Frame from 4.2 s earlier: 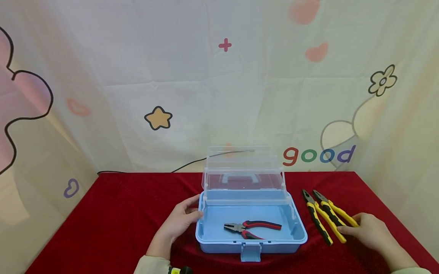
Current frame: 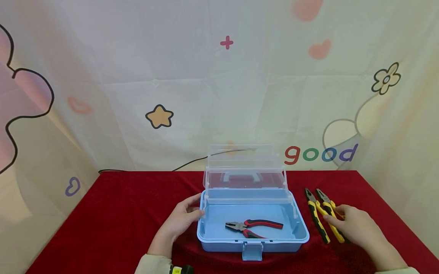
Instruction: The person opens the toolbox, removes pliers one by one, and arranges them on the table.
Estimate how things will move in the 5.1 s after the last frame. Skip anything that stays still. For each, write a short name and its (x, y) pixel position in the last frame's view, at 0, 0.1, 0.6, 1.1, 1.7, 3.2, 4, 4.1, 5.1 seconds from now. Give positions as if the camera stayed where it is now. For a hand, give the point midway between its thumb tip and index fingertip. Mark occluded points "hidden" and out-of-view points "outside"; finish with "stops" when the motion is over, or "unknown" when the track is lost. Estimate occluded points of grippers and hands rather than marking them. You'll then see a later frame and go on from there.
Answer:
right hand: (324, 209) (322, 209) (315, 206) (307, 205) (298, 205) (273, 213) (265, 219) (264, 219) (263, 222)

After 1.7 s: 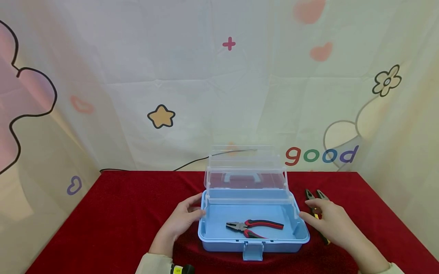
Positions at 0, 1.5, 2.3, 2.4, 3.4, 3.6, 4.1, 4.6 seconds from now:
right hand: (299, 206) (274, 213) (265, 219) (265, 219) (264, 223) (264, 224) stops

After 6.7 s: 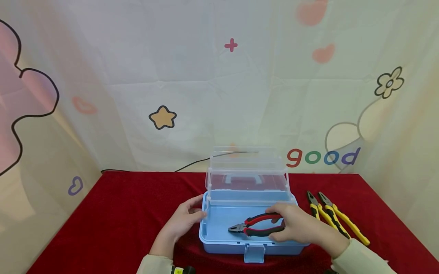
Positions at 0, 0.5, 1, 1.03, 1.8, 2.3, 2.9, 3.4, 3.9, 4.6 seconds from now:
red and black pliers: (257, 225) (257, 225) (261, 224) (262, 224) (268, 223) (274, 221) (286, 211) (297, 203) (309, 198) (323, 197)
right hand: (266, 219) (265, 218) (271, 218) (271, 218) (281, 217) (287, 217) (298, 211) (309, 203) (320, 199) (333, 197)

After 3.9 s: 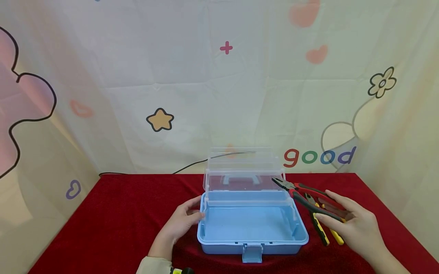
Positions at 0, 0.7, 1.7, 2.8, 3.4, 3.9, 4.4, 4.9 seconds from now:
red and black pliers: (306, 197) (319, 196) (340, 195) (350, 199) (352, 202) (350, 203) (349, 202) (348, 207)
right hand: (316, 197) (329, 195) (345, 197) (356, 198) (356, 200) (353, 200) (353, 200) (352, 208)

